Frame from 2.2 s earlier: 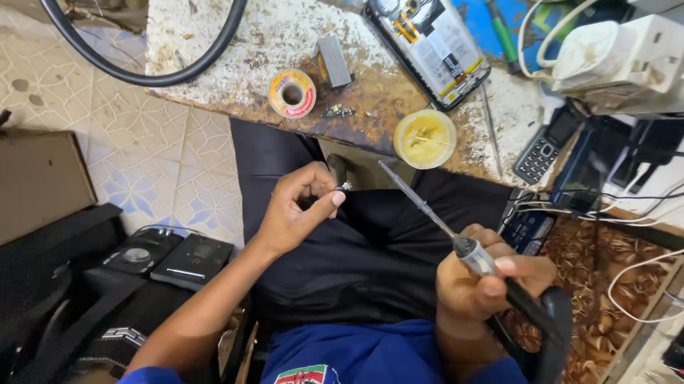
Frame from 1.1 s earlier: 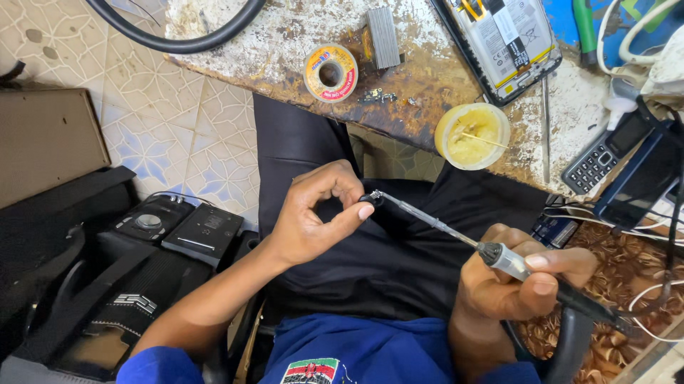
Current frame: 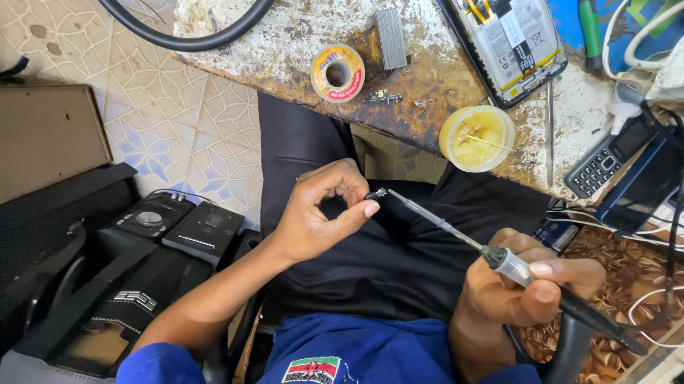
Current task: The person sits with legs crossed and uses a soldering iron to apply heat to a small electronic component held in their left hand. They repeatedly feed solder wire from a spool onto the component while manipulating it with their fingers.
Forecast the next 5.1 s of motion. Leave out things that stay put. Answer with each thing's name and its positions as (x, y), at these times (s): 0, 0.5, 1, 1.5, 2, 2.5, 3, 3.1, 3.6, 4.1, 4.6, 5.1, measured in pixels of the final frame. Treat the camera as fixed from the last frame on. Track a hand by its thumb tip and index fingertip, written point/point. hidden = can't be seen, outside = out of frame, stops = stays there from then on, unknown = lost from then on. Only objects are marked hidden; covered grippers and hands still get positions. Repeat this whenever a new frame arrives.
soldering iron: (507, 263) (507, 261) (527, 242) (509, 249) (505, 247) (507, 246) (506, 246) (505, 246) (516, 248) (517, 240) (507, 236) (503, 234)
small black key-shaped holder with metal connector: (374, 195) (376, 195) (368, 185) (362, 196) (365, 200) (364, 201) (366, 201) (366, 202) (368, 206) (371, 225) (371, 218) (369, 214)
left hand: (376, 201)/(359, 206) (378, 201)/(362, 208) (355, 188)/(362, 203) (349, 185)/(348, 216) (354, 189)/(349, 219) (354, 189)/(350, 219) (355, 190)/(352, 219) (356, 192)/(350, 221) (358, 195)/(348, 224) (365, 213)/(342, 228) (367, 208)/(342, 224) (366, 203)/(342, 223)
right hand: (551, 283)/(544, 269) (552, 278)/(542, 267) (567, 255)/(554, 245) (546, 263)/(540, 250) (535, 262)/(533, 249) (539, 263)/(537, 249) (538, 263)/(535, 249) (537, 262)/(533, 248) (549, 263)/(546, 250) (547, 255)/(540, 254) (537, 256)/(529, 253) (527, 258)/(524, 252)

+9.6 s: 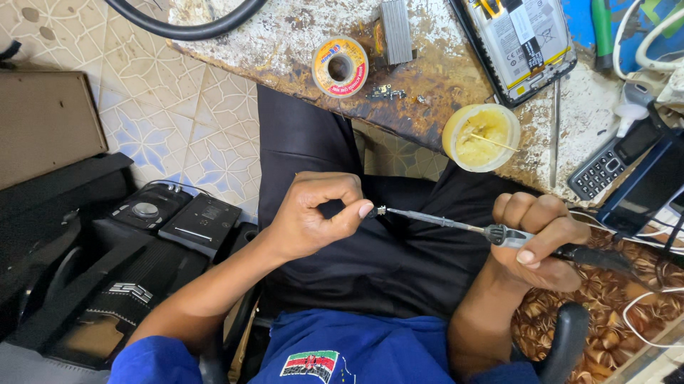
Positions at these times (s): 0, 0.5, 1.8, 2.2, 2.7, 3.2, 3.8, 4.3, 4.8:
soldering iron: (507, 236) (506, 237) (507, 237) (540, 226) (515, 224) (512, 224) (450, 212) (447, 200) (446, 202)
small black key-shaped holder with metal connector: (373, 211) (373, 212) (374, 212) (375, 213) (375, 216) (374, 217) (410, 256) (414, 239) (412, 259)
left hand: (372, 200)/(344, 218) (372, 202)/(344, 220) (373, 202)/(348, 225) (369, 200)/(353, 228) (368, 204)/(356, 231) (367, 205)/(355, 230) (402, 247)/(398, 272) (403, 241)/(410, 253) (413, 265)/(400, 291)
right hand: (535, 262)/(527, 257) (533, 264)/(526, 257) (533, 263)/(526, 256) (576, 239)/(564, 227) (547, 227)/(537, 218) (545, 227)/(535, 218) (399, 269)/(443, 232) (407, 246)/(434, 214) (416, 267)/(441, 226)

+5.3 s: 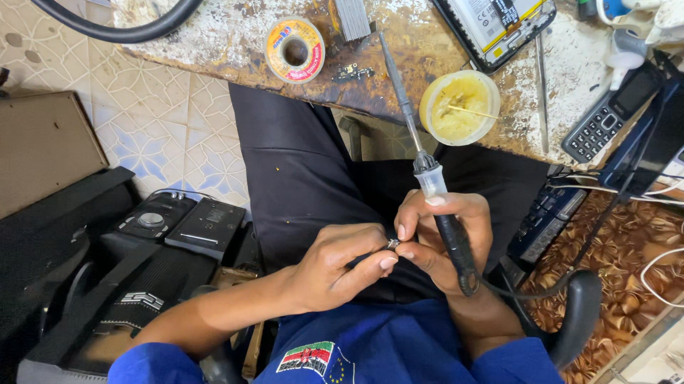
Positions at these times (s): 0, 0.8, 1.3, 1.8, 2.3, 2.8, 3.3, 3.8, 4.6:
soldering iron: (431, 178) (430, 179) (443, 176) (437, 181) (468, 175) (462, 138) outside (514, 91) (552, 148)
small black key-shaped holder with metal connector: (389, 245) (390, 246) (390, 244) (392, 244) (381, 215) (348, 142) (355, 120) (248, 107) (250, 8)
small dark circuit board: (354, 73) (354, 73) (354, 73) (354, 73) (354, 73) (354, 73) (366, 86) stops
left hand: (390, 251)/(380, 274) (392, 253)/(381, 270) (390, 250)/(382, 269) (395, 251)/(381, 265) (383, 223)/(379, 247) (345, 149)/(364, 149) (348, 132)/(357, 130) (245, 112)/(260, 139) (295, 81)/(287, 10)
right hand: (401, 248)/(434, 203) (403, 248)/(435, 206) (427, 232)/(445, 207) (420, 235)/(436, 210) (448, 238)/(469, 205) (421, 199)/(433, 160) (376, 73)/(374, 11) (476, 172)/(501, 129) (568, 215)/(572, 176)

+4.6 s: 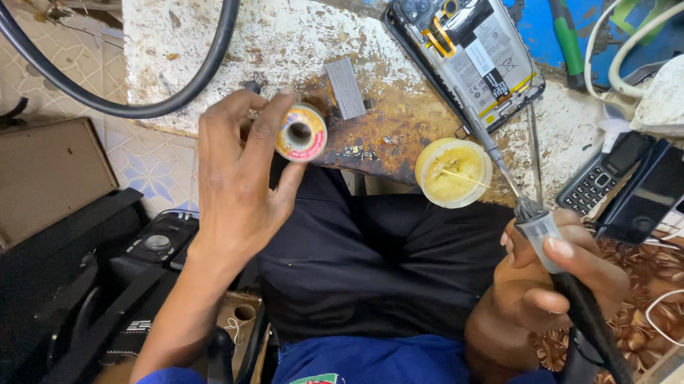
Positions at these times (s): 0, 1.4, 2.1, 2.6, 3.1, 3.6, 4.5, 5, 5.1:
soldering iron: (540, 229) (512, 250) (490, 233) (478, 226) (476, 224) (472, 223) (490, 225) stops
solder wire spool with orange label: (299, 132) (321, 201) (335, 189) (336, 185) (338, 185) (338, 186) (346, 189) stops
left hand: (295, 147)/(287, 95) (354, 181)/(344, 175) (360, 168)/(350, 164) (347, 163)/(350, 159) (349, 163)/(350, 160) (347, 162)/(349, 160) (363, 162)/(362, 166) (348, 169)/(359, 161) (353, 166)/(359, 160)
right hand: (554, 303)/(560, 255) (496, 288)/(523, 261) (503, 245)/(530, 233) (491, 232)/(514, 227) (488, 231)/(510, 227) (486, 230)/(509, 225) (508, 228)/(526, 226) (505, 227)/(522, 224) (505, 225)/(521, 225)

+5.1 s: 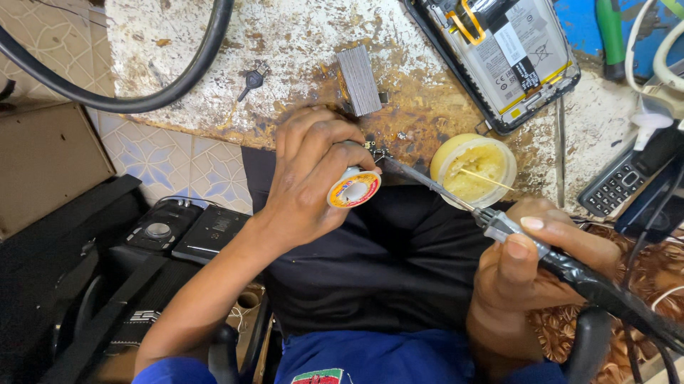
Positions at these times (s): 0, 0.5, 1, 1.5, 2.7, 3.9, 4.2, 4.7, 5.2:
soldering iron: (504, 230) (503, 229) (512, 231) (544, 270) (552, 286) (477, 244) (473, 244) (468, 249) outside
solder wire spool with orange label: (353, 188) (355, 188) (344, 192) (277, 85) (293, 58) stops
small dark circuit board: (372, 149) (372, 149) (372, 149) (372, 149) (376, 173) (361, 164) (361, 164) (359, 164) (404, 278)
left hand: (361, 165)/(368, 160) (358, 167)/(368, 161) (364, 173)/(364, 168) (328, 82)/(289, 45) (357, 175)/(362, 173) (348, 170)/(351, 176) (349, 170)/(350, 176) (347, 170)/(350, 177) (387, 288)/(376, 295)
right hand: (527, 236)/(542, 233) (525, 237)/(540, 231) (536, 240)/(553, 233) (569, 290)/(587, 272) (575, 310)/(583, 286) (486, 259)/(499, 240) (480, 259)/(495, 242) (471, 265)/(483, 247) outside

